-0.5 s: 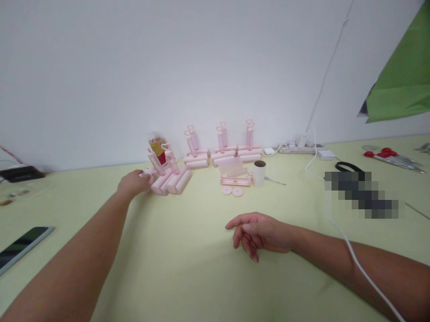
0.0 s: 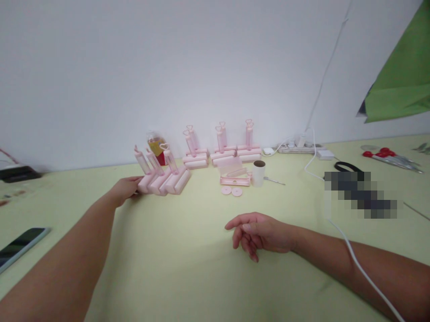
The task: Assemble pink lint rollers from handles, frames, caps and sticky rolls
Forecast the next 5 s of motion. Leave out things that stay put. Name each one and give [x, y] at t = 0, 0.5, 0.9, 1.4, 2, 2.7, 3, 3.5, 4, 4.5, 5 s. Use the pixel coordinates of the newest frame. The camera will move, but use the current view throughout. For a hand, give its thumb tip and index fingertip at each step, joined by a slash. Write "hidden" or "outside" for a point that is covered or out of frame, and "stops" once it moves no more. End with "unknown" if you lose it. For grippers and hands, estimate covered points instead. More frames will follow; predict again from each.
white sticky roll: [259, 174] [259, 174] [259, 174] [262, 174] [223, 186] [233, 216] [244, 215] [258, 192] [250, 206] stops
small clear-handled screwdriver: [273, 182] [273, 182] [273, 182] [273, 182] [267, 177] [282, 173] [282, 177] stops
round pink roll cap: [226, 191] [226, 191] [226, 191] [226, 191] hidden hidden hidden hidden [225, 197] [235, 197] [237, 197]
right hand: [242, 231]/[229, 230] [241, 231]/[229, 229] [248, 211]/[245, 210] [262, 184]/[273, 166] [277, 183]/[274, 178] [286, 182]/[282, 179] [258, 195]/[254, 186] [259, 197]/[256, 183] [257, 213]/[246, 199] [255, 212]/[246, 196] [251, 215]/[245, 197]

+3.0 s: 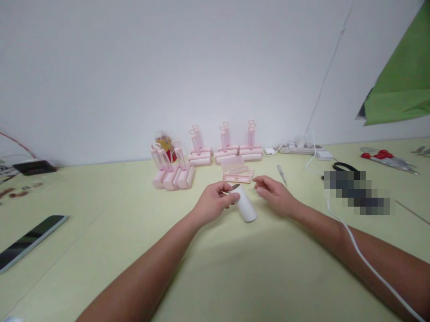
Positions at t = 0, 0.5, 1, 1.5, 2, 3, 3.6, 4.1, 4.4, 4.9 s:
white sticky roll: [244, 204] [258, 186] [250, 198] [251, 196] [251, 198] [261, 186] [256, 188] [250, 188] stops
round pink roll cap: hidden hidden [227, 192] [237, 191] [238, 191] [258, 173] hidden hidden hidden hidden
round pink roll cap: [238, 187] [238, 187] [238, 187] hidden hidden hidden [228, 189] [233, 185] [236, 185] [236, 186]
left hand: [240, 195]/[234, 194] [232, 197]/[231, 191] [230, 196]/[227, 193] [239, 194]/[238, 189] [238, 196]/[239, 188] [241, 201]/[243, 193] [235, 191]/[232, 190] [236, 185]/[234, 184] [236, 187]/[235, 184] [237, 188]/[236, 185]
right hand: [258, 190]/[254, 182] [258, 192]/[256, 179] [256, 206]/[246, 193] [254, 206]/[247, 191] [251, 208]/[246, 191] [259, 190]/[262, 170] [263, 185]/[267, 178] [258, 191]/[257, 184] stops

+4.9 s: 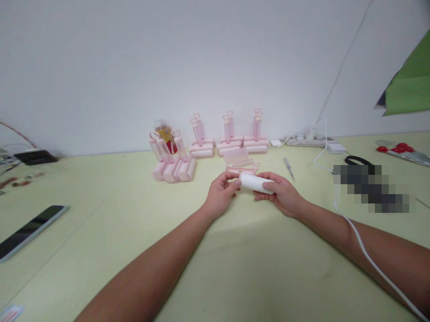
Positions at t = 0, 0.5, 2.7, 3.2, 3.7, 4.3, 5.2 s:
white sticky roll: [257, 183] [258, 182] [259, 179] [260, 178] [258, 183] [257, 179] [254, 205]
pink roller frame: [241, 170] [241, 170] [241, 170] [241, 170] [241, 170] [237, 183] [243, 220]
left hand: [241, 182]/[240, 178] [229, 173]/[224, 163] unknown
right hand: [262, 185]/[259, 178] [264, 182]/[261, 177] [265, 177]/[265, 174] [266, 178]/[266, 174] [261, 184]/[263, 174] [262, 187]/[267, 174] [253, 191]/[250, 192]

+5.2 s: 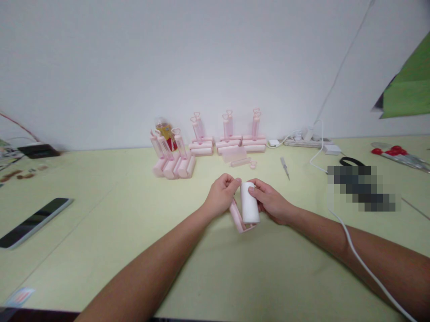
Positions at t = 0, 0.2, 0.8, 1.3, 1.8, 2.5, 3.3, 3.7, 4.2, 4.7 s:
white sticky roll: [249, 202] [250, 203] [253, 203] [249, 199] [247, 192] [250, 187] [249, 192] [250, 191] [248, 185] [247, 184]
pink roller frame: [238, 216] [239, 216] [245, 218] [241, 213] [232, 191] [239, 191] [238, 200] [240, 199] [236, 188] [234, 186]
left hand: [241, 179]/[235, 187] [241, 178]/[235, 187] [243, 196]/[244, 191] [240, 205]/[237, 188] [242, 197]/[238, 186] [246, 203]/[243, 192] [241, 208]/[242, 205] [241, 206]/[242, 204] [247, 196]/[238, 183] [241, 195]/[238, 180]
right hand: [248, 189]/[246, 189] [245, 199]/[242, 186] [250, 214]/[242, 181] [253, 215]/[240, 179] [257, 201]/[243, 181] [246, 204]/[244, 182] [246, 206]/[241, 191] [245, 202]/[242, 188] [248, 193]/[247, 177] [253, 190]/[248, 176]

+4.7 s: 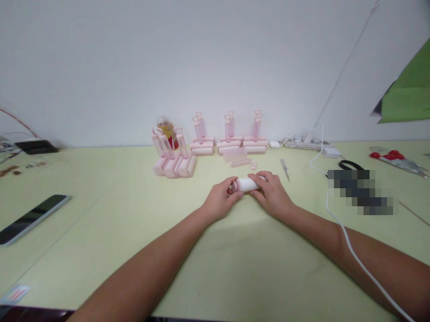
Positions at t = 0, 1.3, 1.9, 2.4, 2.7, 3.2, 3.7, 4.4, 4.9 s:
white sticky roll: [247, 184] [251, 188] [269, 170] [272, 169] [267, 175] [263, 183] [261, 185] [258, 187] [257, 190]
pink roller frame: [234, 186] [245, 196] [261, 175] [264, 172] [259, 178] [253, 188] [252, 189] [250, 193] [249, 196]
translucent pink handle tube: [241, 163] [241, 163] [242, 160] [230, 172] [229, 189] [245, 191] [244, 192] [243, 195] [244, 198]
left hand: [242, 195]/[238, 180] [239, 180]/[239, 184] [237, 165]/[233, 165] [228, 169]/[223, 169] [232, 176]/[229, 174] [247, 197]/[245, 191] [246, 196]/[248, 196] [244, 196]/[243, 204] [245, 198]/[245, 204]
right hand: [253, 191]/[249, 177] [249, 196]/[249, 179] [262, 176]/[265, 165] [267, 172]/[268, 164] [263, 178]/[260, 172] [258, 188]/[254, 178] [258, 189]/[253, 178] [253, 195]/[252, 177] [251, 198]/[250, 178]

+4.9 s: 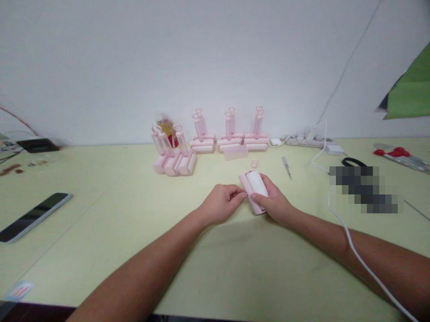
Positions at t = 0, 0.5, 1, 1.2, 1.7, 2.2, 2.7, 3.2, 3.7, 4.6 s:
white sticky roll: [258, 188] [277, 167] [279, 164] [273, 171] [269, 175] [269, 181] [269, 179] [270, 175] [283, 189] [285, 193]
pink roller frame: [250, 194] [269, 169] [271, 166] [264, 174] [260, 179] [259, 186] [259, 183] [263, 177] [270, 186] [271, 189]
translucent pink handle tube: [245, 196] [253, 166] [253, 163] [243, 176] [239, 183] [239, 191] [240, 191] [245, 193] [245, 209] [247, 216]
pink heart-shaped handle cap: [255, 165] [255, 165] [238, 165] [223, 179] [218, 186] [218, 195] [220, 195] [226, 197] [237, 210] [241, 217]
left hand: [246, 196]/[246, 202] [243, 160]/[244, 162] [247, 168]/[243, 167] [226, 177]/[225, 171] [225, 186]/[225, 184] [226, 196]/[225, 197] [227, 194]/[228, 193] [234, 197]/[235, 200] [243, 210]/[233, 224] [244, 219]/[234, 228]
right hand: [252, 196]/[251, 176] [272, 168]/[270, 166] [275, 167]/[273, 162] [266, 175]/[266, 166] [262, 181]/[264, 169] [260, 188]/[261, 172] [261, 186]/[262, 170] [255, 196]/[251, 176] [251, 210]/[248, 210] [254, 218]/[253, 220]

